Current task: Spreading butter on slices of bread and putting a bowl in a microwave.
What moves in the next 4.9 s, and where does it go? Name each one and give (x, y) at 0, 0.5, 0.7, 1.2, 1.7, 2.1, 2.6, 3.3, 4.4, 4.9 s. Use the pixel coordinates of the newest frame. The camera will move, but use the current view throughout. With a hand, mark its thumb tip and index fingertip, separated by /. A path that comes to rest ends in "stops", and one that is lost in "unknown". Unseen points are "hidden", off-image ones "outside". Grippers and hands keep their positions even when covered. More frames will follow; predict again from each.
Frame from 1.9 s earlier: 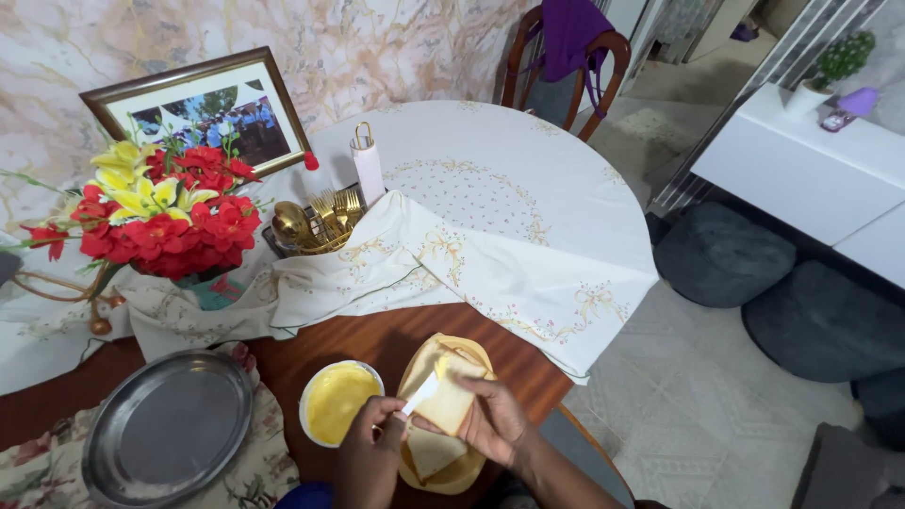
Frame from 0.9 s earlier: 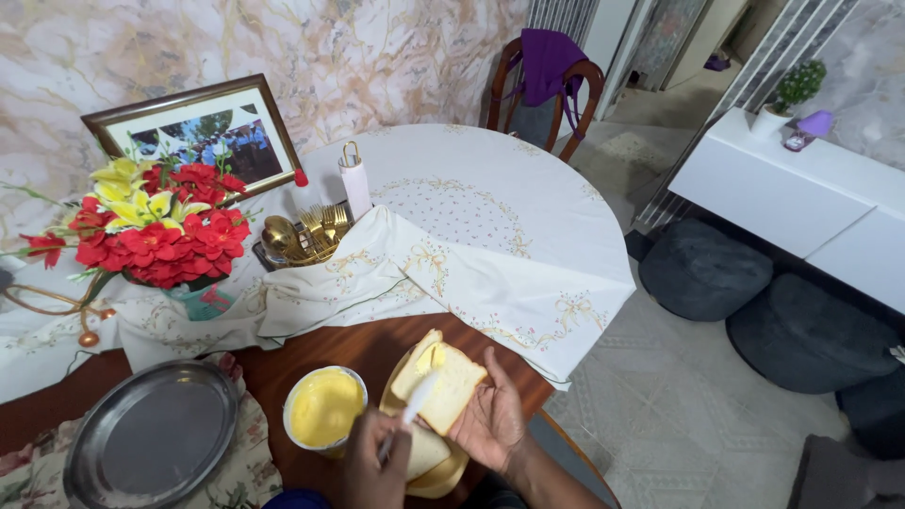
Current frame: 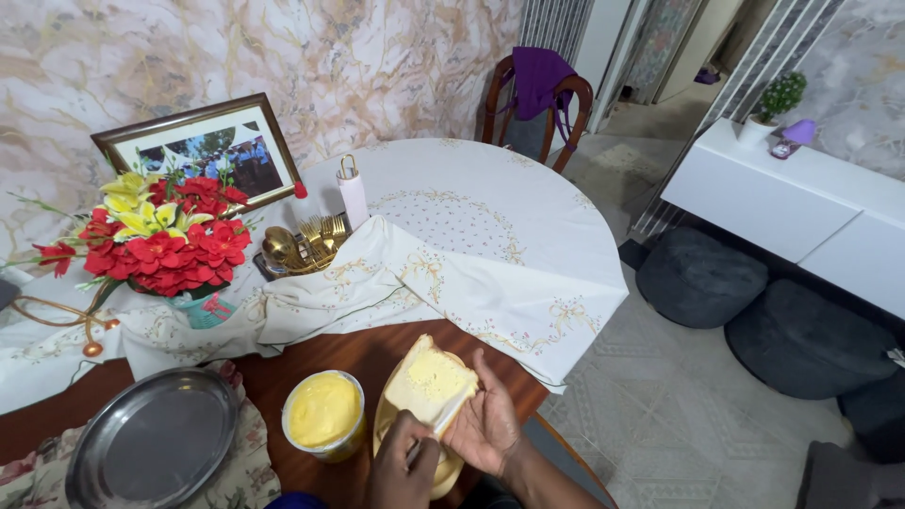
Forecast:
white plastic knife: (444, 416) (392, 403) (414, 412) (410, 392) (396, 389) (400, 405) (406, 410) (313, 423) (428, 421) (434, 433)
slice of white bread: (431, 385) (444, 383) (442, 380) (441, 379) (445, 378) (449, 374) stops
left hand: (426, 433)/(422, 434) (385, 431)/(379, 413) (406, 439)/(401, 430) (407, 423)/(402, 425) (384, 413)/(378, 411) (397, 427)/(391, 423) (391, 431)/(388, 425) (320, 434)/(319, 429) (417, 443)/(412, 441) (410, 462)/(413, 451)
right hand: (483, 350)/(426, 355) (499, 344)/(427, 355) (499, 344)/(430, 354) (498, 343)/(428, 351) (505, 342)/(431, 349) (504, 342)/(435, 342) (510, 343)/(441, 342) (512, 347)/(442, 352) (506, 346)/(434, 352) (512, 342)/(444, 346)

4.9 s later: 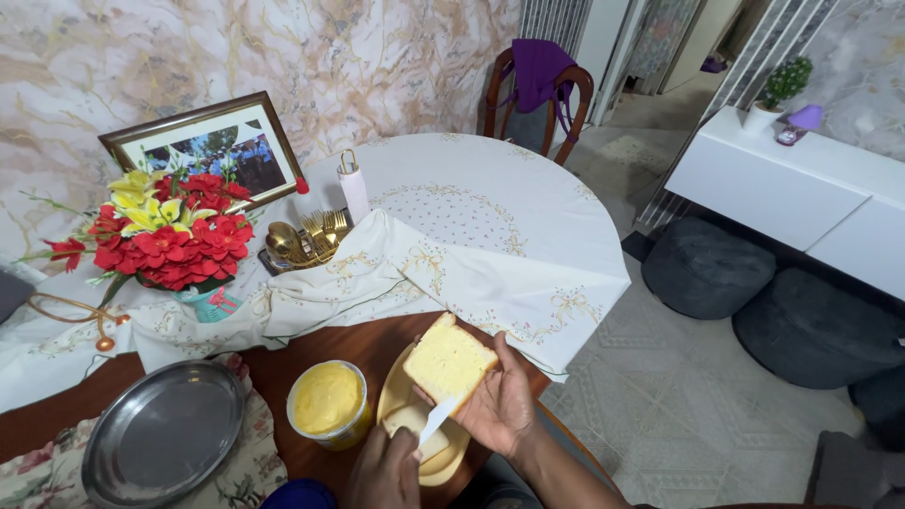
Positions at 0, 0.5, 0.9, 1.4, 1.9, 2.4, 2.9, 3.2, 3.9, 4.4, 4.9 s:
white plastic knife: (433, 423) (451, 415) (451, 396) (406, 387) (396, 371) (439, 400) (452, 408) (449, 401) (448, 424) (447, 416) (357, 432)
slice of white bread: (450, 363) (438, 368) (431, 369) (439, 362) (433, 362) (441, 361) (439, 360) (435, 360) (427, 350) (430, 329) (455, 379)
left hand: (410, 451)/(412, 441) (431, 437)/(426, 442) (434, 418)/(431, 409) (391, 409)/(389, 409) (386, 396)/(386, 396) (419, 418)/(417, 418) (438, 432)/(435, 427) (435, 431)/(431, 440) (433, 471)/(434, 439) (430, 444)/(427, 451) (340, 463)/(335, 469)
right hand: (507, 330)/(440, 336) (501, 332)/(430, 343) (489, 334)/(423, 347) (501, 326)/(431, 333) (499, 328)/(428, 334) (506, 330)/(437, 333) (505, 327)/(438, 330) (499, 332)/(437, 338) (496, 353)/(442, 353) (500, 353)/(445, 356) (502, 369)/(471, 396)

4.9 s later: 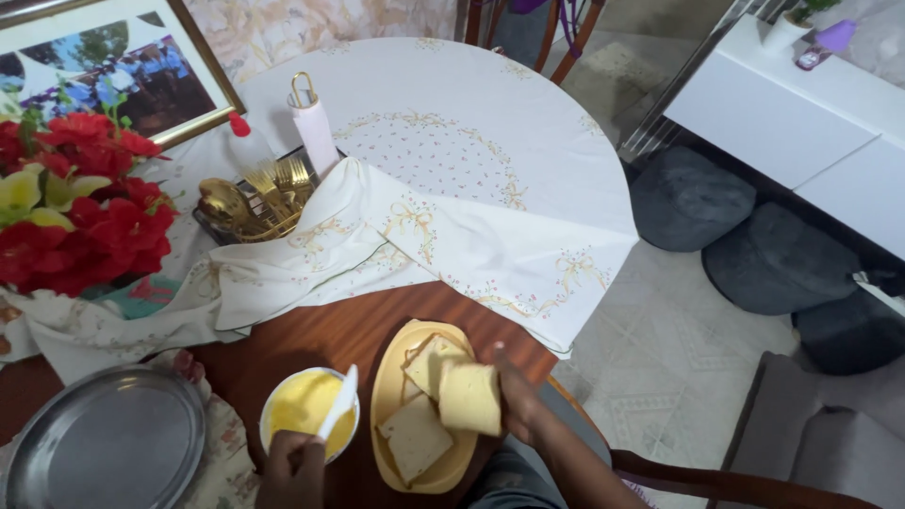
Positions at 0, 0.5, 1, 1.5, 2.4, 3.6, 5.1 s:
white plastic knife: (337, 407) (295, 414) (303, 433) (308, 414) (381, 365) (386, 353) (416, 412)
slice of white bread: (470, 397) (426, 424) (432, 454) stops
slice of white bread: (416, 438) (416, 438) (405, 444) (415, 401) (432, 410) (421, 381) (438, 382)
left hand: (319, 443)/(314, 448) (290, 445)/(290, 429) (277, 458)/(284, 443) (284, 443)/(289, 434) (365, 401)/(372, 393) (383, 418)/(386, 420) (371, 422)/(363, 430)
right hand: (500, 344)/(463, 368) (444, 367)/(456, 353) (415, 437)/(394, 408) (412, 379)/(420, 364) (462, 362)/(421, 363) (478, 333)/(416, 331) (495, 343)/(432, 345)

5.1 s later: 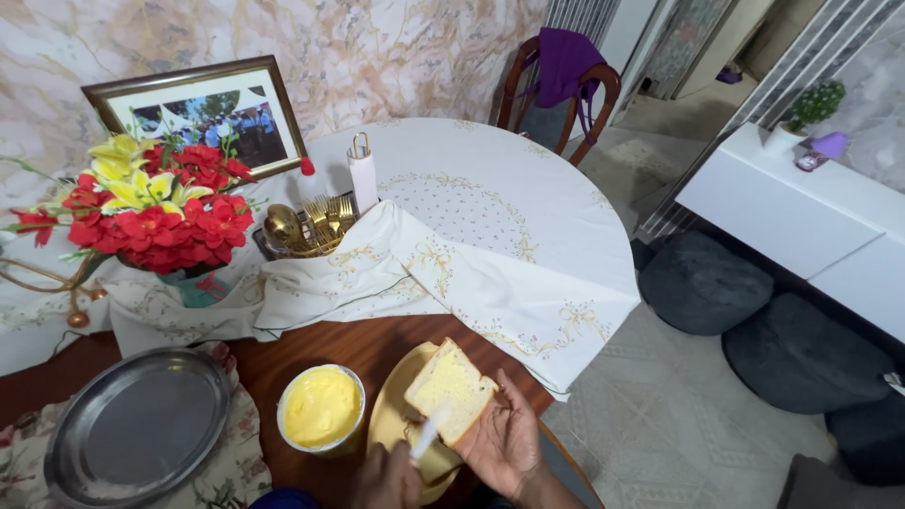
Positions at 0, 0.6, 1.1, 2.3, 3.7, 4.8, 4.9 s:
white plastic knife: (426, 436) (417, 424) (459, 448) (413, 450) (415, 363) (404, 368) (407, 368)
slice of white bread: (450, 390) (452, 395) (446, 399) (449, 403) (422, 451) stops
slice of white bread: hidden hidden hidden hidden (441, 393) (454, 406) (455, 404)
left hand: (384, 439)/(376, 446) (409, 460)/(405, 453) (428, 501)/(424, 505) (405, 474)/(398, 477) (409, 387)/(401, 389) (421, 411)/(404, 398) (422, 410)/(405, 397)
right hand: (502, 370)/(447, 368) (501, 374)/(447, 371) (495, 375)/(443, 374) (494, 378)/(447, 374) (470, 380)/(475, 374) (477, 395)/(477, 396) (477, 395)/(477, 396)

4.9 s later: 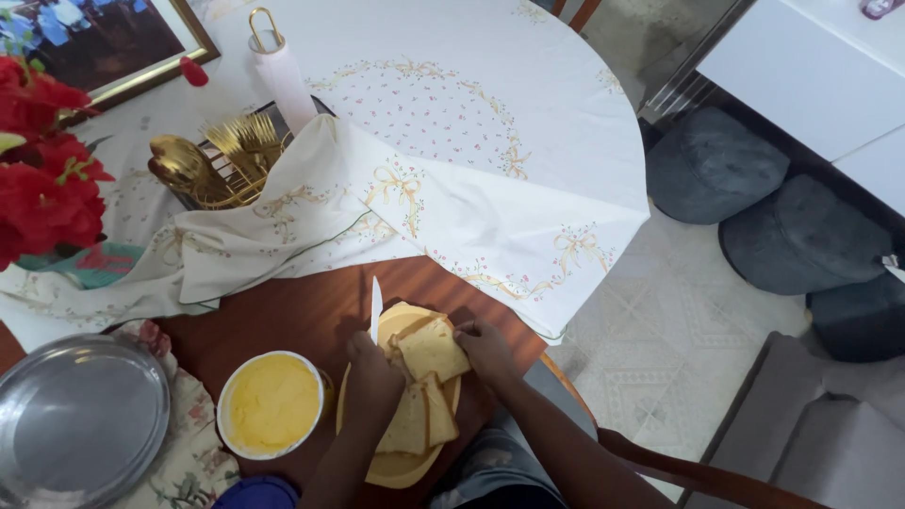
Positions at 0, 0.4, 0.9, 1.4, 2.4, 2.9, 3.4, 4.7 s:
white plastic knife: (375, 312) (371, 311) (323, 290) (234, 285) (235, 372) (256, 392) (278, 380) (344, 412)
slice of white bread: (431, 349) (437, 354) (441, 344) (397, 319) (369, 343) (369, 343) hidden hidden
slice of white bread: (402, 338) (403, 339) (376, 344) (332, 333) (404, 374) (392, 374) (390, 381) (379, 384)
left hand: (395, 357)/(375, 344) (401, 359)/(381, 346) (372, 341)/(340, 330) (318, 329)/(276, 332) (220, 400)/(211, 392) (249, 428)/(259, 386) (258, 415)/(266, 386) (334, 438)/(326, 433)
right hand: (456, 335)/(456, 334) (463, 337)/(462, 334) (461, 326)/(459, 324) (418, 295)/(417, 295) (405, 380)/(391, 354) (403, 369)/(380, 359) (436, 325)/(376, 339) (445, 343)/(366, 353)

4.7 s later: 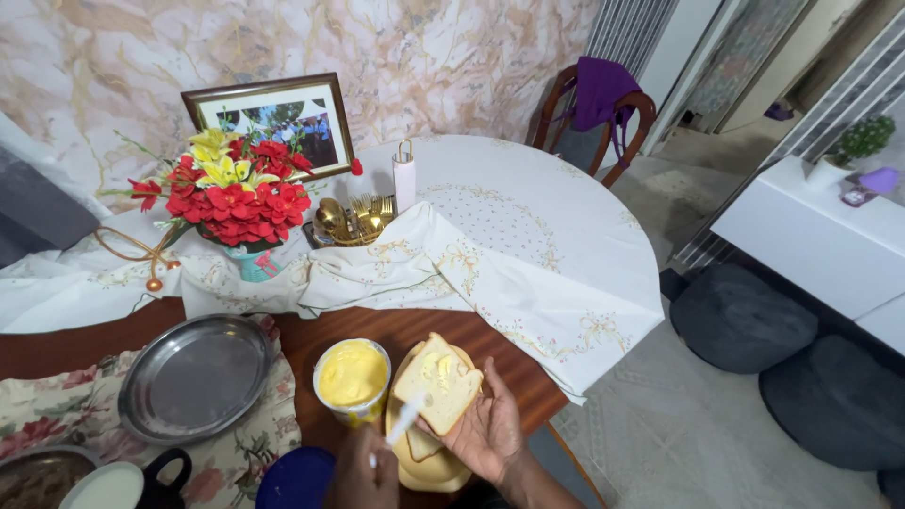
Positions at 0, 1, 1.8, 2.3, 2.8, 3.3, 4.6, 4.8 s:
white plastic knife: (399, 426) (403, 418) (427, 410) (405, 411) (422, 420) (437, 402) (450, 419) (435, 443)
slice of white bread: (438, 383) (445, 374) (443, 371) (446, 372) (444, 371) (440, 380) (450, 382) (464, 379)
left hand: (387, 446)/(383, 440) (388, 445)/(383, 430) (417, 425)/(404, 428) (392, 432)/(383, 429) (408, 434)/(396, 440) (427, 424)/(421, 404) (428, 447)/(429, 451) (403, 464)/(400, 470)
right hand: (492, 358)/(432, 359) (500, 351)/(437, 353) (499, 348)/(434, 352) (504, 349)/(436, 352) (504, 350)/(438, 353) (495, 357)/(435, 357) (507, 358)/(444, 360) (518, 357)/(454, 358)

